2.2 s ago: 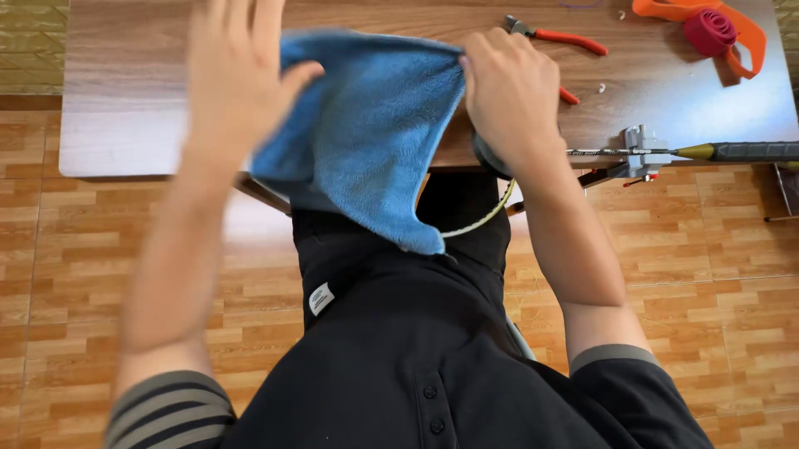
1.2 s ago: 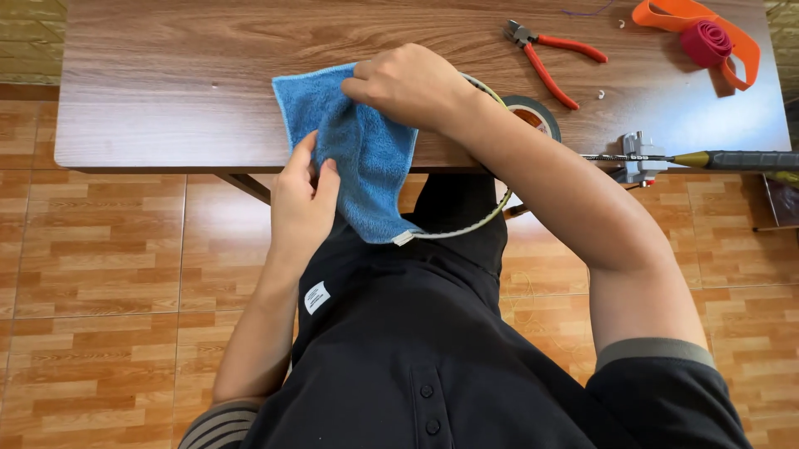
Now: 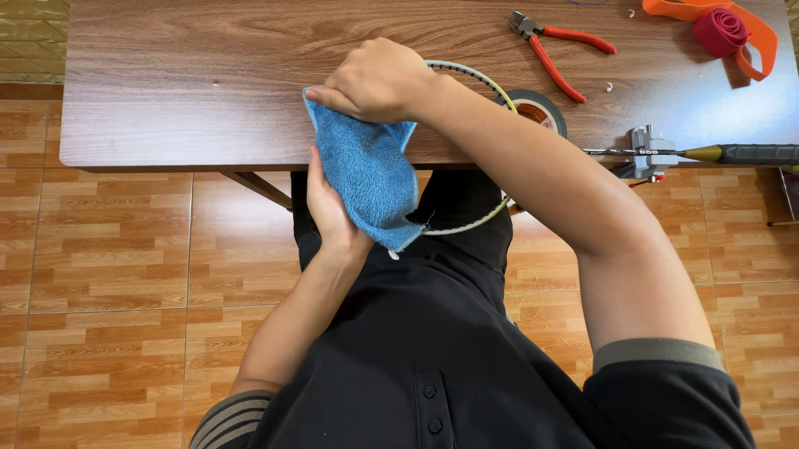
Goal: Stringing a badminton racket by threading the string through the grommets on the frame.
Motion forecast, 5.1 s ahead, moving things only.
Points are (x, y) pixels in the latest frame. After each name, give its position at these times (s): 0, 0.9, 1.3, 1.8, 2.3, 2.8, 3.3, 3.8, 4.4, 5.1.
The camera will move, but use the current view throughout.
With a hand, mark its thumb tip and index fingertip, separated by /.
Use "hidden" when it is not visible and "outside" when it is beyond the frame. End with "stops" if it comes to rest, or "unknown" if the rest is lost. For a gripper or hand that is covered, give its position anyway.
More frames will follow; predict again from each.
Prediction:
blue microfiber cloth: (368, 168) (367, 136) (370, 146) (355, 151) (358, 145) (366, 143) (369, 143) (370, 143) (379, 148) (380, 148)
red-handled cutting pliers: (556, 47) (556, 47) (541, 40) (372, 91) (373, 100) (547, 61) (533, 34) outside (360, 34) (417, 72)
roll of black tape: (529, 122) (529, 122) (529, 122) (529, 122) (529, 122) (519, 135) (538, 96) (357, 52) (362, 74) (362, 74)
left hand: (312, 147)/(355, 126) (344, 165)/(311, 123) (331, 140)/(328, 108) (324, 136)/(329, 115) (327, 134)/(331, 112) (331, 138)/(331, 115) (335, 140)/(334, 116) (335, 141)/(330, 112) (340, 139)/(339, 103) (341, 138)/(340, 102)
right hand: (312, 98)/(360, 105) (501, 49)/outside (541, 65)/(570, 48) (385, 107)/(386, 66) (389, 132)/(384, 89) (537, 96)/(554, 71) (546, 86)/(541, 56) (369, 35)/(384, 28) (372, 49)/(393, 43) (423, 89)/(443, 71)

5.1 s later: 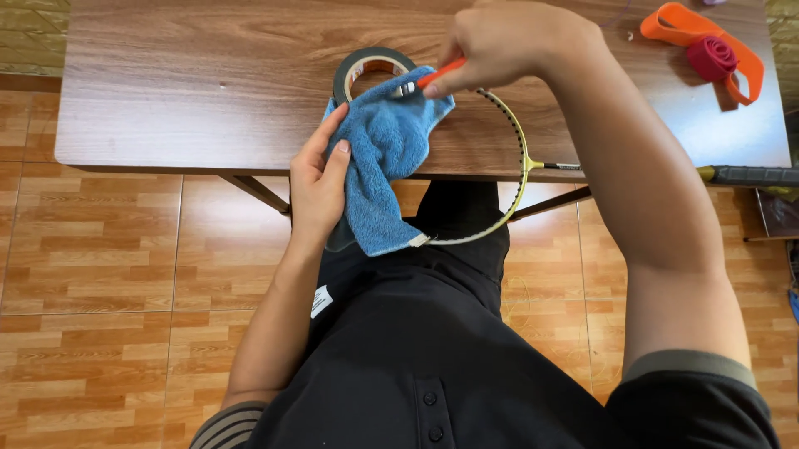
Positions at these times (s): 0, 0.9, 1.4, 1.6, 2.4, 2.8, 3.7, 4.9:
blue microfiber cloth: (385, 152) (384, 150) (379, 156) (379, 157) (379, 151) (356, 146) hidden (143, 40)
red-handled cutting pliers: (431, 79) (407, 39) (399, 77) (395, 70) (417, 68) (544, 30) stops
roll of black tape: (375, 82) (375, 82) (375, 82) (375, 82) (375, 82) (375, 82) (375, 82) (373, 20)
left hand: (346, 141)/(346, 104) (348, 144)/(347, 106) (347, 141)/(344, 104) (347, 141)/(344, 105) (342, 143)/(328, 125) (282, 118)/(279, 114) unknown
right hand: (431, 95)/(450, 78) (414, 82)/(439, 61) (410, 91)/(415, 71) (405, 91)/(412, 77) (424, 92)/(432, 82) (534, 39)/(572, 35) (391, 49)/(397, 29) (399, 3)/(409, 16)

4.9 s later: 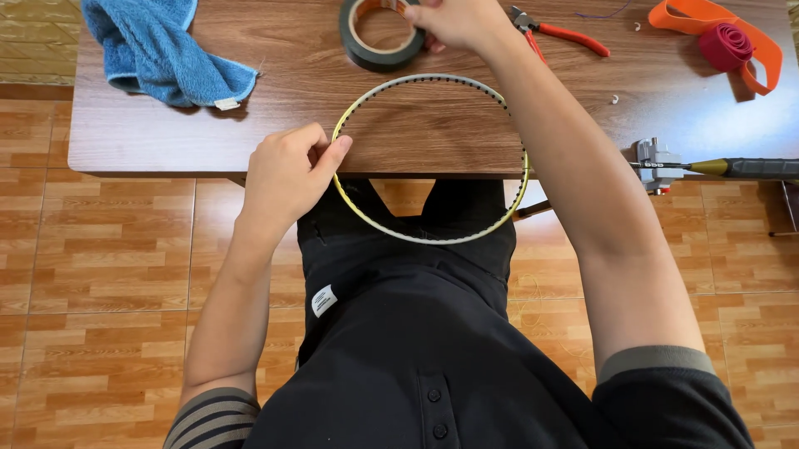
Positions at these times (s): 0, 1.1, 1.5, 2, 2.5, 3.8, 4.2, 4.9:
blue microfiber cloth: (162, 56) (353, 246) (419, 311) (649, 153) (615, 168) (741, 202) (699, 189) (705, 207)
right hand: (408, 9)/(418, 22) (559, 281)/(538, 307) (425, 334)/(403, 293) (618, 154)/(636, 153) (599, 170)/(603, 159) (787, 191)/outside (728, 182)/(753, 149) (756, 193)/(782, 174)

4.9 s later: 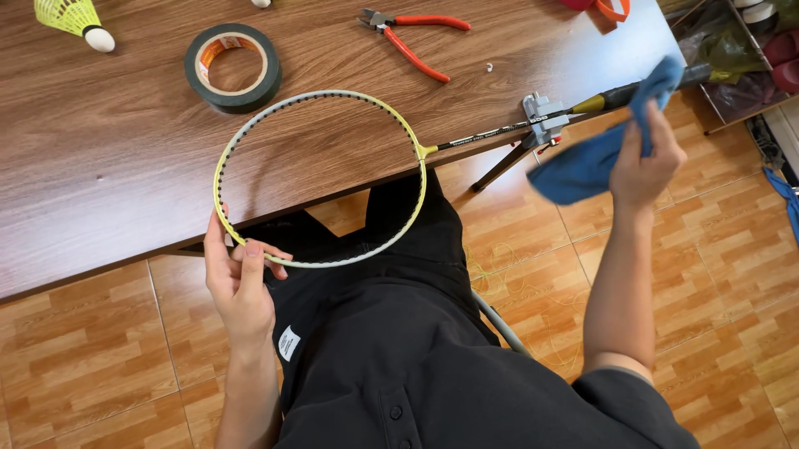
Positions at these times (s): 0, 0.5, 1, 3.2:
blue microfiber cloth: (605, 147) (493, 248) (40, 293) outside
left hand: (255, 242)/(221, 206) (246, 273)/(207, 253) outside unknown
right hand: (644, 121)/(658, 97) (538, 231)/(538, 215) (412, 313)/(401, 335) unknown

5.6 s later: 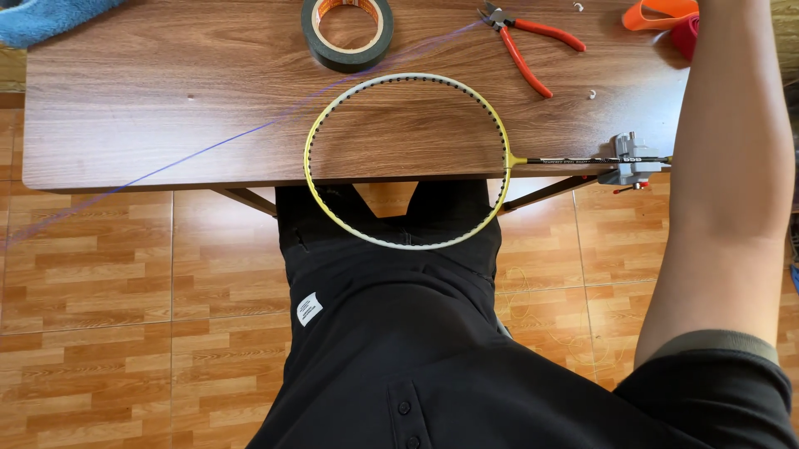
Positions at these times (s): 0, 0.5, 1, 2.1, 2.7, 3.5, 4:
thin purple racket string: (256, 128) (309, 130) (447, 135) hidden (508, 260) (477, 257) (495, 237)

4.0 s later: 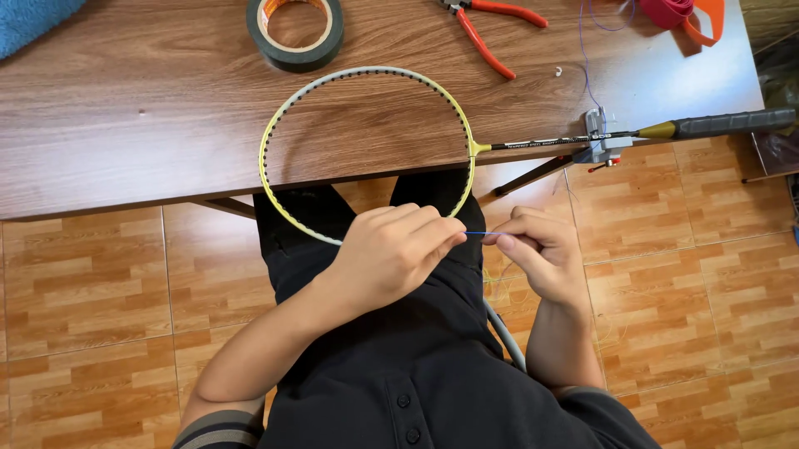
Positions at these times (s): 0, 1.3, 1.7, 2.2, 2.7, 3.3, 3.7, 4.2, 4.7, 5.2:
thin purple racket string: (477, 233) (476, 159) (474, 161) stops
left hand: (463, 243)/(453, 234) (447, 162)/(444, 161) (449, 163)/(448, 160) (452, 164)/(451, 159) (450, 163)/(449, 158) (452, 165)/(451, 158) (455, 162)/(450, 156) (460, 162)/(456, 154) stops
right hand: (502, 234)/(493, 234) (503, 168)/(501, 164) (498, 168)/(495, 166) (498, 169)/(496, 167) (493, 171)/(489, 169) (489, 172)/(484, 174) stops

